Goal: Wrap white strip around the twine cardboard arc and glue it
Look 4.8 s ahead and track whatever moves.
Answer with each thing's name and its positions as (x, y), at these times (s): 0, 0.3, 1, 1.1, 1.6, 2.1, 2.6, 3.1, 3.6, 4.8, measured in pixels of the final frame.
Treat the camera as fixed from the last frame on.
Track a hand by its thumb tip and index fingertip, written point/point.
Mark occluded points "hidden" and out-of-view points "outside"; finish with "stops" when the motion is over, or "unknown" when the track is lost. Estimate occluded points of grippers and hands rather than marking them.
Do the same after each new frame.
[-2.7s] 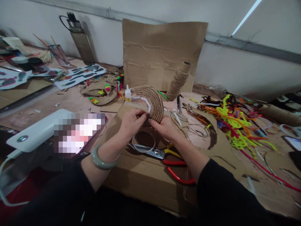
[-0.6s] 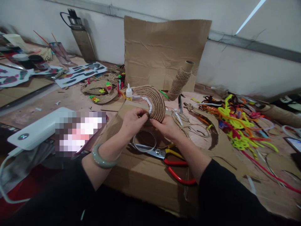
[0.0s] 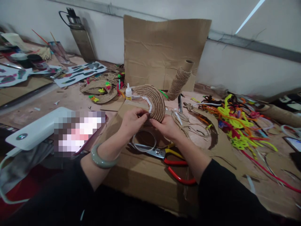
left hand: (147, 115)/(149, 115) (147, 114)/(148, 116) (149, 113)/(150, 113) (148, 113)/(149, 114) (146, 114)/(148, 117) (147, 114)/(149, 115) (147, 115)/(147, 117) (150, 114)/(147, 116) (148, 110)/(144, 111) (151, 115)/(147, 113)

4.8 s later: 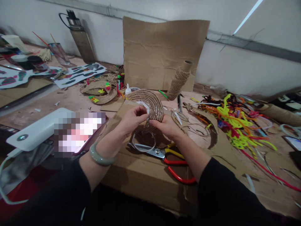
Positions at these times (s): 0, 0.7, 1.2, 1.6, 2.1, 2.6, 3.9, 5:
twine-covered cardboard arc: (155, 104) (156, 105) (155, 106) (155, 107) (153, 113) (153, 113) (159, 112) (156, 113)
white strip: (147, 107) (147, 106) (145, 109) (145, 109) (146, 116) (146, 118) (152, 112) (148, 114)
left hand: (150, 115)/(147, 114) (150, 113)/(150, 110) (149, 109)/(148, 112) (148, 106)/(147, 111) (149, 108)/(145, 114) (154, 114)/(150, 117) (154, 122)/(155, 120) (148, 108)/(146, 110)
right hand: (148, 122)/(149, 121) (149, 121)/(149, 117) (149, 118)/(148, 117) (149, 118)/(149, 117) (151, 115)/(151, 113) (150, 116)/(149, 113) (156, 111)/(156, 111) (153, 114)/(152, 111)

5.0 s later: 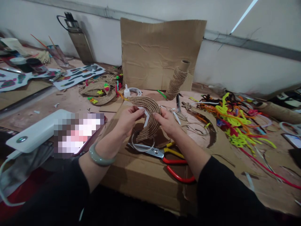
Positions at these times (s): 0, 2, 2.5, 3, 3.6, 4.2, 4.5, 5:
twine-covered cardboard arc: (154, 113) (143, 114) (145, 113) (144, 112) (143, 111) (143, 110) (145, 111) (146, 112)
left hand: (147, 109)/(145, 110) (148, 115)/(147, 112) (152, 118)/(152, 117) unknown

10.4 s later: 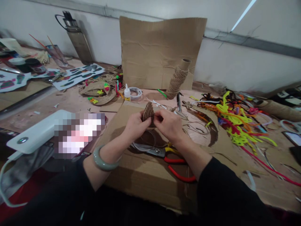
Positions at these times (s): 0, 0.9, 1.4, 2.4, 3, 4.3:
white strip: hidden hidden (155, 112) (156, 111) (156, 111) (166, 103)
left hand: (150, 118)/(152, 118) (150, 117)/(150, 118) (150, 116)/(150, 116) (151, 118)/(152, 116) (151, 117)/(151, 117) (142, 109)/(142, 106)
right hand: (157, 116)/(154, 118) (155, 114)/(150, 113) (156, 113)/(152, 112) (156, 116)/(155, 118) (157, 115)/(155, 118) (173, 102)/(173, 103)

